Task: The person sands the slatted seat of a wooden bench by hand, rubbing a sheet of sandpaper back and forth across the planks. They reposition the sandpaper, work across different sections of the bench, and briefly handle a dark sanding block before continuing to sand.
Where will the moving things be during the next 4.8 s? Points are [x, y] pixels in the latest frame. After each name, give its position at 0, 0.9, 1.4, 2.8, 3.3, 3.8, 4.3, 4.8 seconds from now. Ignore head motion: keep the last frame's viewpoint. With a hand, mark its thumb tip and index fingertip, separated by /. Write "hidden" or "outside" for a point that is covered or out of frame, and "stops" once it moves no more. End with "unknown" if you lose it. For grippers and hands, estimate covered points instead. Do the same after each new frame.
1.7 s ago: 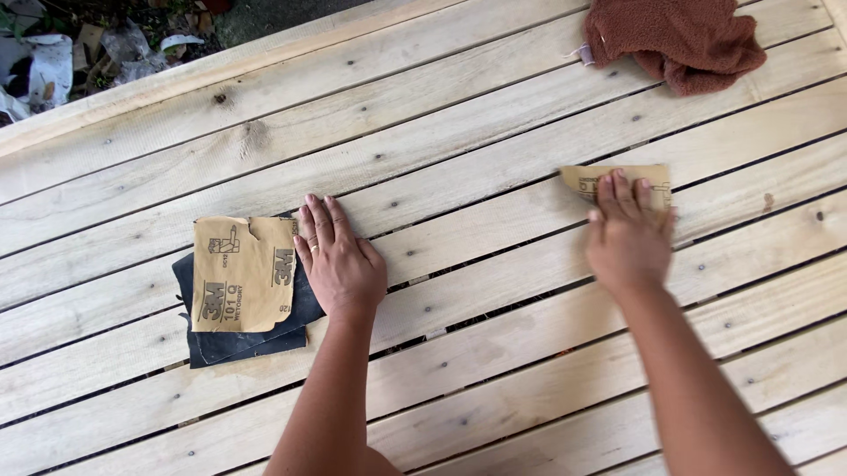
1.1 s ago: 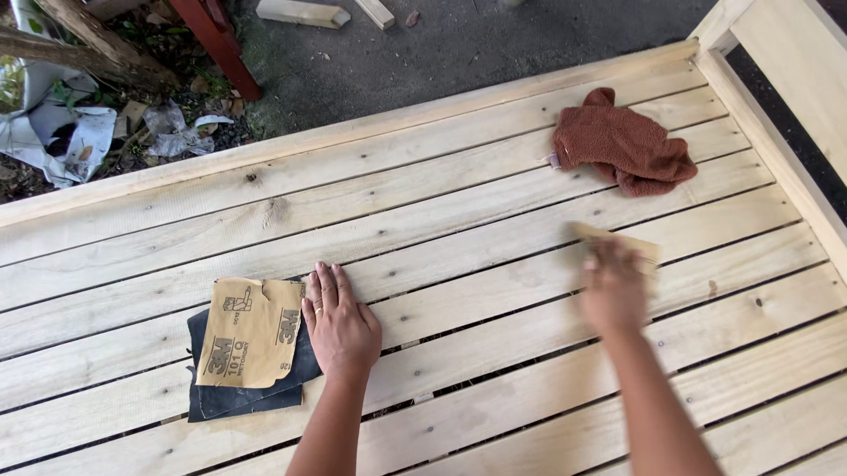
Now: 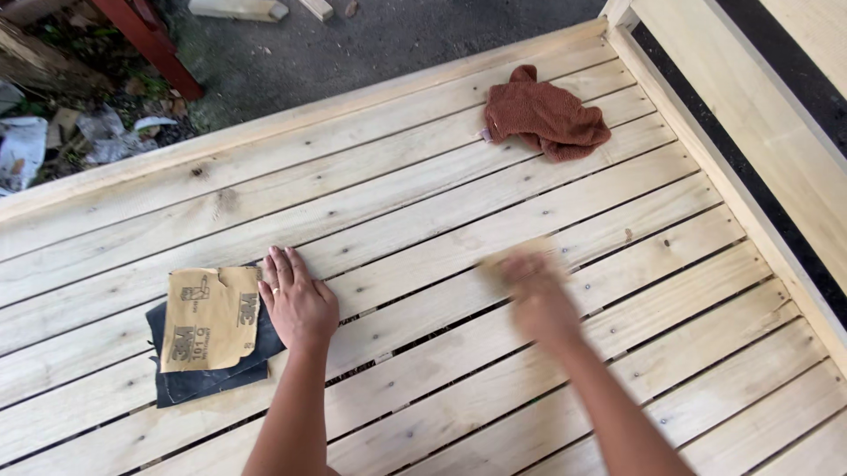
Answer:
folded tan and black sandpaper sheet: [523, 266] [600, 265] [602, 313] [595, 234] [550, 310] [536, 383] [576, 235] [659, 244]
left hand: [312, 280]/[286, 248] [315, 282]/[286, 250] [359, 297]/[334, 265] [366, 305]/[340, 275] [363, 308]/[336, 278] [362, 305]/[336, 275] [360, 306]/[334, 275] [368, 316]/[357, 278]
right hand: [524, 289]/[508, 256] [568, 259]/[581, 241] [584, 321]/[590, 297] [559, 228]/[574, 207] [527, 317]/[534, 289] [514, 402]/[519, 361] [545, 237]/[556, 211] [633, 242]/[640, 223]

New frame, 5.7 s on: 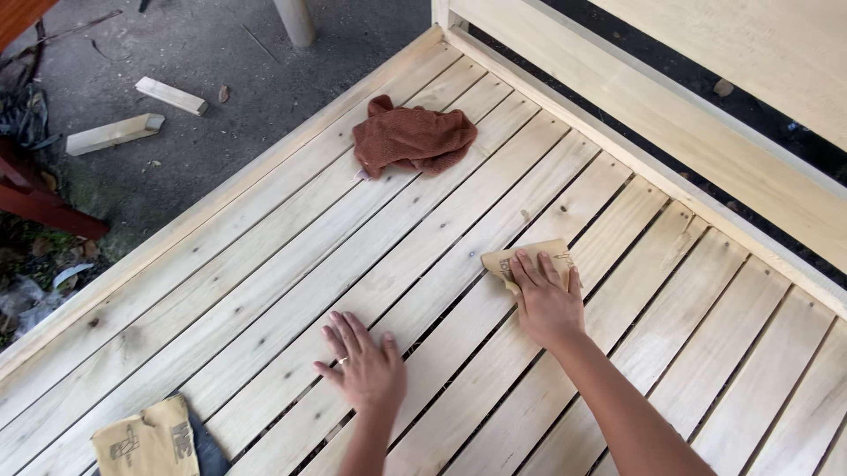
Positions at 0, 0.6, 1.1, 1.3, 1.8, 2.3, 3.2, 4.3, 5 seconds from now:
folded tan and black sandpaper sheet: [532, 264] [532, 247] [525, 229] [522, 240] [532, 247] [538, 245] [494, 258] [441, 206] [402, 245]
left hand: [381, 334]/[340, 313] [388, 331]/[342, 315] [388, 332]/[341, 315] [388, 332]/[342, 315] [391, 329]/[344, 313] [393, 327]/[348, 309] [233, 368]/[191, 356] [233, 371]/[200, 354] [235, 362]/[201, 346]
right hand: [515, 290]/[514, 261] [517, 267]/[516, 237] [507, 250]/[509, 226] [503, 260]/[505, 235] [515, 263]/[517, 235] [521, 261]/[523, 235] [477, 274]/[476, 240] [414, 205]/[412, 186] [378, 263]/[377, 228]

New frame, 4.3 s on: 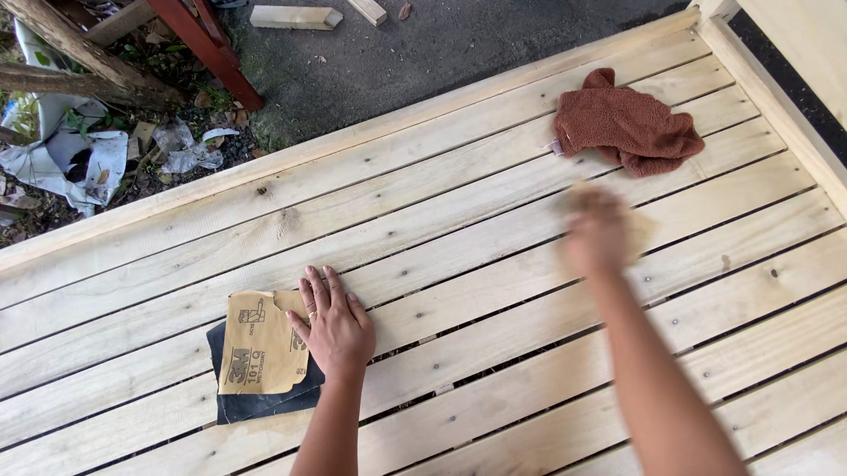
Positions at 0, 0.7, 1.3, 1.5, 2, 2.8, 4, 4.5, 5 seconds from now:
folded tan and black sandpaper sheet: [603, 221] [547, 245] [447, 297] [426, 254] [442, 252] [531, 239] [438, 291] [504, 250] [621, 205]
right hand: [574, 208]/[579, 187] [512, 252]/[526, 217] [413, 313]/[408, 277] [397, 278]/[396, 246] [420, 260]/[411, 230] [509, 253]/[494, 223] [430, 312]/[398, 288] [477, 250]/[474, 218] [576, 202]/[584, 176]

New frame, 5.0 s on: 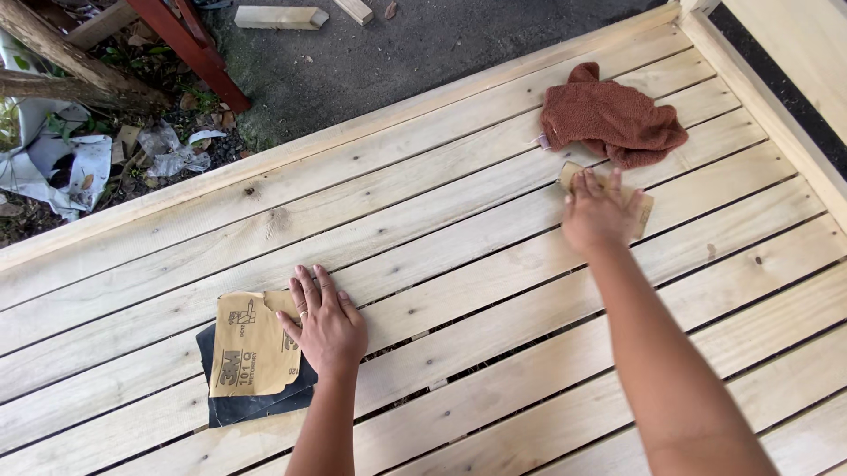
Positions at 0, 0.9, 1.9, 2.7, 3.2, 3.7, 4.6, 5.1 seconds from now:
folded tan and black sandpaper sheet: [606, 197] [436, 292] [688, 244] [629, 273] [660, 322] [696, 324] [823, 303] outside
orange and white patterned cloth: hidden hidden hidden [477, 457] [477, 457] [477, 457] [577, 420] outside
left hand: [339, 294]/[314, 266] [340, 292]/[315, 264] [339, 290]/[314, 263] [338, 289]/[313, 262] [369, 285]/[352, 248] [510, 329]/[504, 285] [609, 366]/[597, 341] unknown
right hand: [563, 195]/[570, 170] [427, 313]/[405, 286] [645, 236]/[653, 208] [597, 266]/[606, 234] [624, 321]/[626, 291] [647, 315]/[646, 281] [829, 317]/[809, 319] unknown

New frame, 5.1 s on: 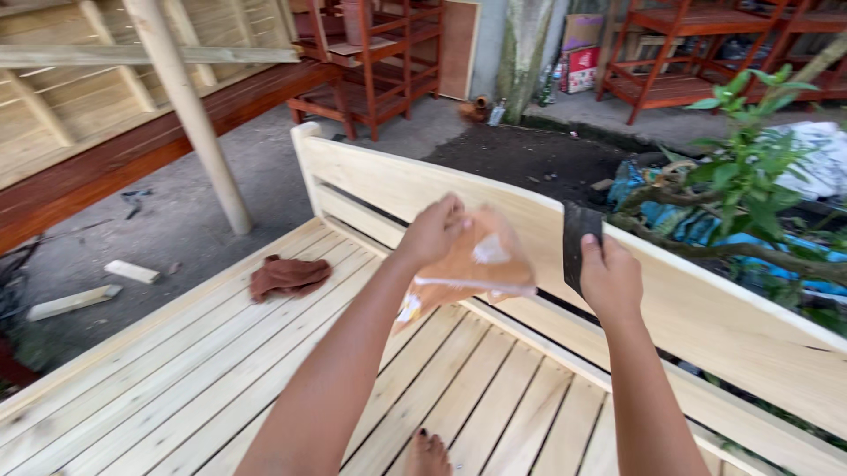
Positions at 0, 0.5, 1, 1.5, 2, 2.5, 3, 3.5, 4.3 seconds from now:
folded tan and black sandpaper sheet: [582, 246] [664, 258] [679, 258] [623, 245] [609, 273] [407, 277] [340, 311] [336, 357] [269, 339]
rust-brown towel: [288, 276] [288, 276] [288, 276] [288, 276] [288, 276] [288, 276] [288, 276] [296, 281] outside
orange and white patterned cloth: [466, 264] [580, 243] [595, 255] [568, 237] [574, 237] [565, 235] hidden hidden hidden
left hand: [476, 215]/[464, 206] [529, 179]/[516, 186] [553, 221]/[552, 212] [539, 244]/[543, 207] [553, 259]/[576, 211] [367, 325]/[368, 285] [266, 359]/[268, 336] [290, 314]/[284, 287] [57, 468]/[6, 452]
right hand: [587, 237]/[588, 250] [674, 260]/[668, 261] [688, 260]/[678, 255] [647, 226]/[635, 228] [640, 258]/[623, 266] [413, 285]/[414, 276] [326, 309]/[330, 300] [311, 356]/[315, 340] [264, 340]/[265, 336]

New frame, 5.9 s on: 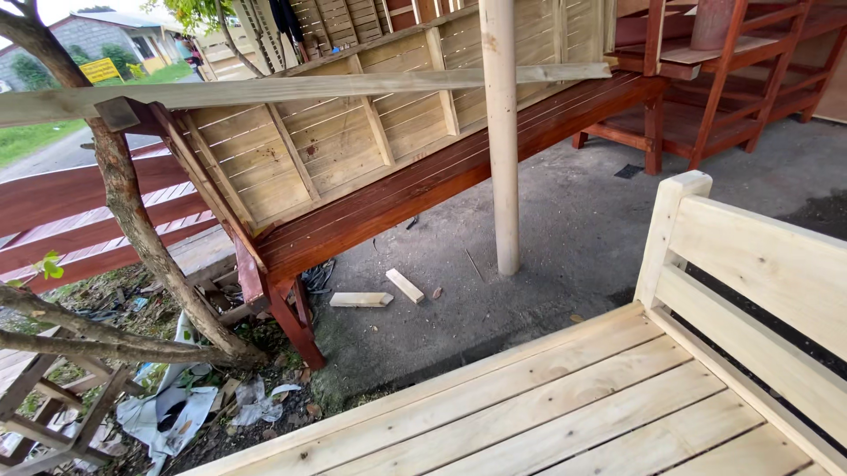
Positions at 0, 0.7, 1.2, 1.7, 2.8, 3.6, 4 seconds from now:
folded tan and black sandpaper sheet: hidden hidden [587, 453] [615, 458] [629, 450] [665, 465] outside
right hand: [600, 436]/[600, 433] [541, 442]/[534, 435] [544, 443]/[536, 427] [585, 462]/[575, 431] [591, 450]/[595, 413] [624, 462]/[627, 425] outside

